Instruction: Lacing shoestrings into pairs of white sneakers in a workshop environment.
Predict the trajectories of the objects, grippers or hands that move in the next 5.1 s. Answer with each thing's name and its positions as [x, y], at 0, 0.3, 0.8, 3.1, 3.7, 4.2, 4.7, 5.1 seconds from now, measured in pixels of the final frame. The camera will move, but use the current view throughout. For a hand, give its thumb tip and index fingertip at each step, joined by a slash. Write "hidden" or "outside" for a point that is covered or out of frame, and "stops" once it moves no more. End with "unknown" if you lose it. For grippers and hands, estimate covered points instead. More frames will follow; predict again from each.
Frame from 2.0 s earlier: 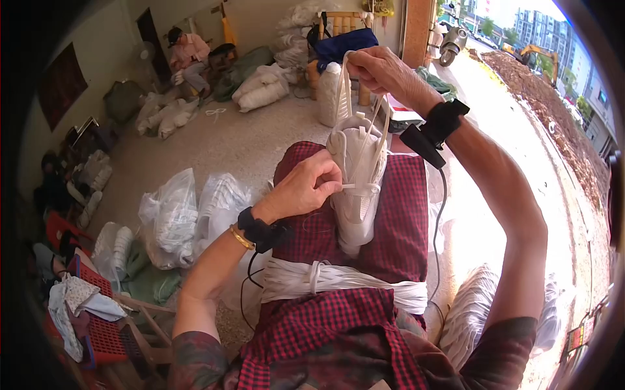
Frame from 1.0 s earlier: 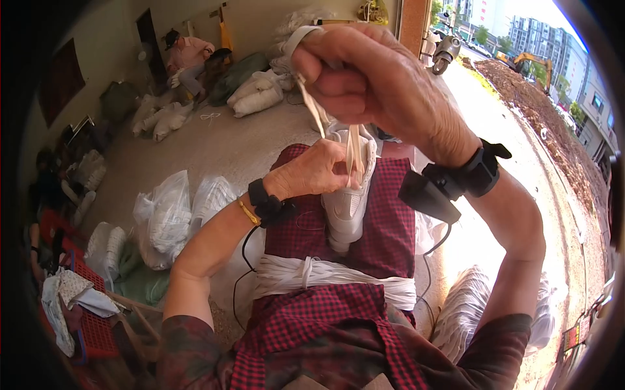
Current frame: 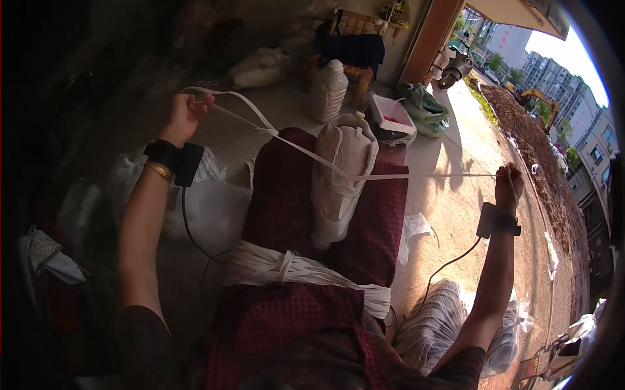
white shoelace: [352, 177] [350, 185] [335, 177] [337, 178] [339, 179] [339, 186] [345, 188] [348, 191]
left hand: [189, 93]/[195, 93] [188, 135]/[182, 132] [314, 177]/[316, 167] [304, 155]/[305, 149] [319, 172]/[319, 169] [319, 178]/[319, 173] [322, 180]/[322, 176] [325, 178]/[332, 174]
right hand: [503, 167]/[503, 166] [457, 236]/[460, 231] [360, 200]/[362, 182] [369, 187]/[371, 186] [365, 189]/[371, 185] [362, 189]/[368, 172] [365, 187]/[363, 170] [359, 187]/[354, 179]

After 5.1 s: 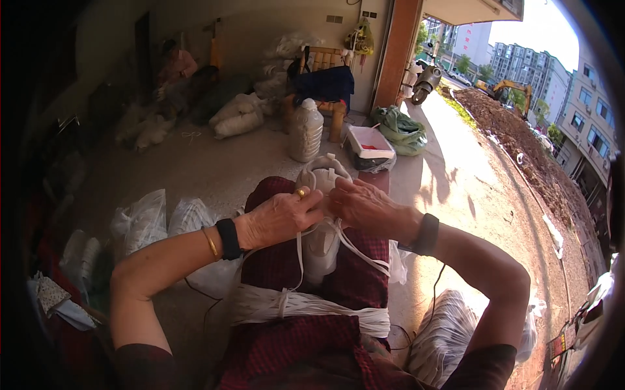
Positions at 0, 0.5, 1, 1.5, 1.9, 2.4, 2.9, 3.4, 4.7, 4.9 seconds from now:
white shoelace: [330, 224] [322, 221] [317, 224] [324, 224] [319, 222] [309, 227] [325, 210] [323, 218] stops
white sneaker: [321, 222] [317, 217] [313, 221] [314, 221] [310, 222] [295, 224] [322, 213] [323, 218] [312, 217] [315, 217]
left hand: [306, 216]/[313, 211] [298, 215]/[303, 216] [301, 215]/[299, 209] [324, 191]/[324, 199] [297, 143]/[304, 160] [308, 133]/[318, 137] [163, 148]/[165, 147] [310, 232]/[301, 224] [299, 223]/[288, 219] [303, 231]/[293, 219]
right hand: [339, 219]/[334, 212] [341, 214]/[338, 212] [332, 184]/[327, 191] [334, 177]/[318, 186] [324, 192]/[315, 193] [308, 201]/[307, 202] [466, 180]/[461, 174] [348, 210]/[350, 207] [327, 205]/[339, 221] [346, 191]/[354, 209]

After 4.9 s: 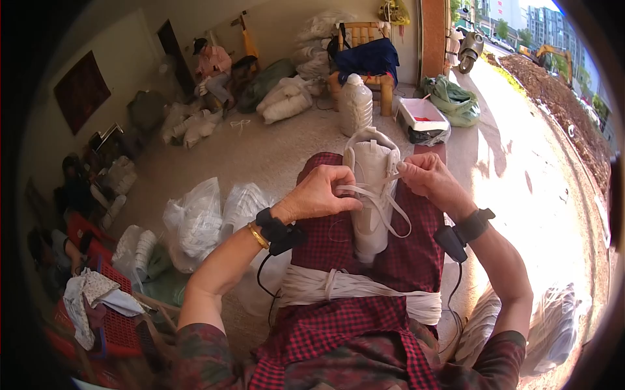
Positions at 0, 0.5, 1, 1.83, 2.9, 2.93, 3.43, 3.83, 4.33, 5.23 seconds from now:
white shoelace: [375, 193] [379, 191] [382, 193] [388, 189] [393, 190] [395, 189] [384, 189] [356, 185] [372, 189] [369, 188]
left hand: [357, 208]/[346, 196] [359, 206]/[353, 193] [356, 200]/[355, 193] [362, 201]/[361, 192] [375, 197]/[370, 191] [374, 196]/[369, 190] [330, 169]/[327, 173] [244, 163]/[244, 168] [352, 182]/[345, 175] [313, 176]/[315, 171]
right hand: [399, 164]/[409, 183] [432, 169]/[435, 165] [424, 210]/[428, 213] [437, 169]/[434, 158] [436, 168]/[431, 159] [438, 169]/[434, 159] [431, 183]/[431, 172] [402, 196]/[401, 182] [383, 175]/[395, 178] [414, 193]/[414, 187]

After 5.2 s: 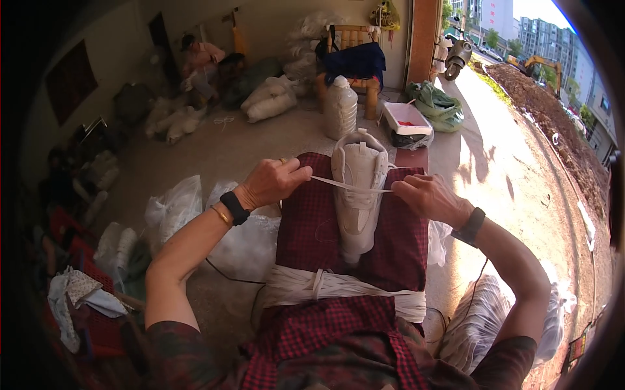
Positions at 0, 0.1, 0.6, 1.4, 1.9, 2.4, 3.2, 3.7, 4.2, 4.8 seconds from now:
white shoelace: [357, 190] [361, 190] [364, 185] [355, 195] [360, 197] [360, 196] [366, 195] [366, 198] stops
left hand: [302, 177]/[304, 172] [262, 168]/[264, 164] [92, 143]/[93, 133] [195, 149]/[199, 140] [329, 181]/[331, 180] [338, 191]/[336, 186] [345, 188]/[340, 188] [344, 184]/[351, 169] [338, 189]/[347, 185] [375, 174]/[381, 177]
right hand: [402, 196]/[402, 190] [436, 182]/[437, 176] unknown

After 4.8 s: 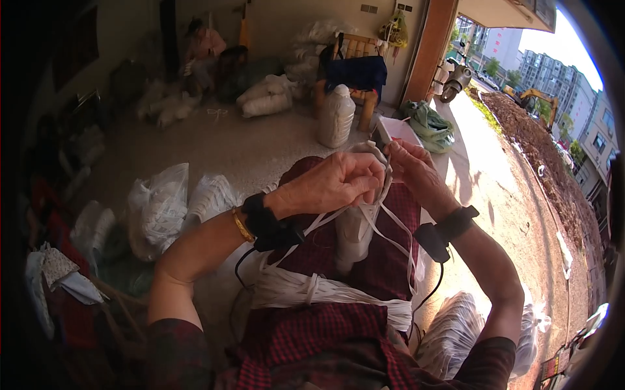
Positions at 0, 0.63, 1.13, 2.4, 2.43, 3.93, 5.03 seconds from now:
white shoelace: [363, 211] [362, 205] [357, 194] [361, 199] [361, 199] [360, 207] [371, 195]
left hand: [380, 185]/[384, 188] [398, 94]/[404, 113] [228, 124]/[227, 127] [331, 205]/[336, 202] [332, 208]/[337, 205] [346, 182]/[348, 161] [353, 182]/[355, 155]
right hand: [392, 147]/[380, 157] [388, 158]/[387, 161] [476, 177]/[470, 187] [384, 180]/[386, 206] [383, 181]/[385, 206] [399, 195]/[387, 177] [414, 184]/[408, 174]

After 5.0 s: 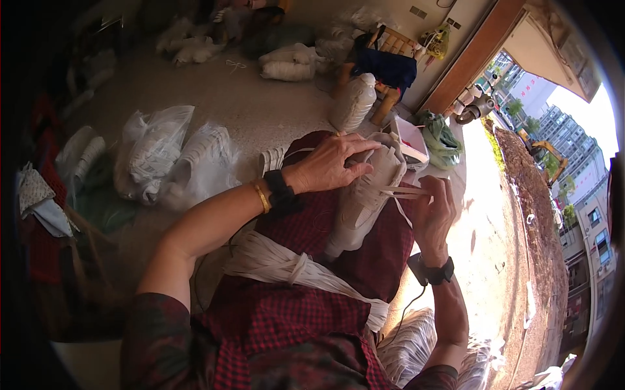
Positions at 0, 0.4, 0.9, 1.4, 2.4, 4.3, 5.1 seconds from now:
white shoelace: [383, 190] [380, 189] [375, 188] [360, 173] [370, 184] [364, 180] [367, 189]
white sneaker: [366, 193] [362, 193] [357, 193] [353, 190] [358, 193] stops
left hand: [369, 172]/[379, 145] [348, 172]/[358, 149] [353, 163]/[355, 157] [290, 110]/[290, 105] [347, 175]/[357, 162] unknown
right hand: [428, 193]/[426, 182] [420, 200]/[420, 190] [406, 207]/[410, 194] [386, 206]/[395, 190] [395, 198]/[398, 188] [554, 259]/[558, 248] [391, 193]/[395, 184]

